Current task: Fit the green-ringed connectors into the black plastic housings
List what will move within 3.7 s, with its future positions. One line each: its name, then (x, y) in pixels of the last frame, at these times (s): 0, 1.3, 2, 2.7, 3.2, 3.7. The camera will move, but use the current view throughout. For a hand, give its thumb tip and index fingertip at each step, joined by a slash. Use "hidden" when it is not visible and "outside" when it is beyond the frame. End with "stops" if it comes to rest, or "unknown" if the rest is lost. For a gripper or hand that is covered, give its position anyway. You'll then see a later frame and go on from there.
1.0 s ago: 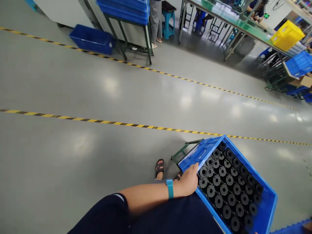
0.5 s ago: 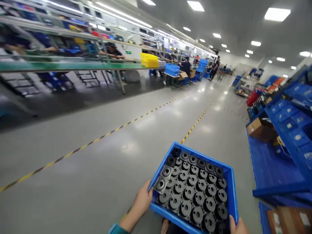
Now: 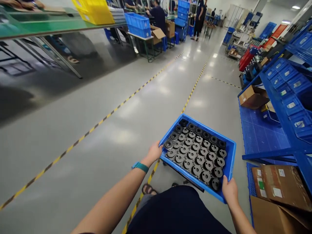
blue crate of black plastic housings: (197, 156) (197, 76) (202, 67) (205, 50) (206, 45) (207, 41)
green metal-frame cart: (184, 178) (189, 84) (192, 70) (198, 52) (200, 46) (202, 43)
left hand: (162, 145)/(162, 145) (181, 71)/(179, 72) unknown
right hand: (225, 175)/(225, 179) (210, 84)/(212, 88) (210, 68)/(210, 71) (211, 55)/(212, 57) (211, 49)/(211, 52) (211, 45)/(212, 47)

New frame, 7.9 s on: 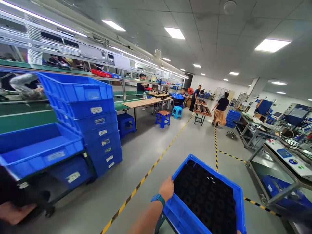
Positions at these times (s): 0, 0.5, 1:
blue crate of black plastic housings: (205, 198) (192, 143) (185, 124)
green metal-frame cart: (163, 222) (174, 151) (173, 128)
left hand: (172, 180)/(172, 181) (173, 137)/(173, 139) (171, 117)/(171, 119)

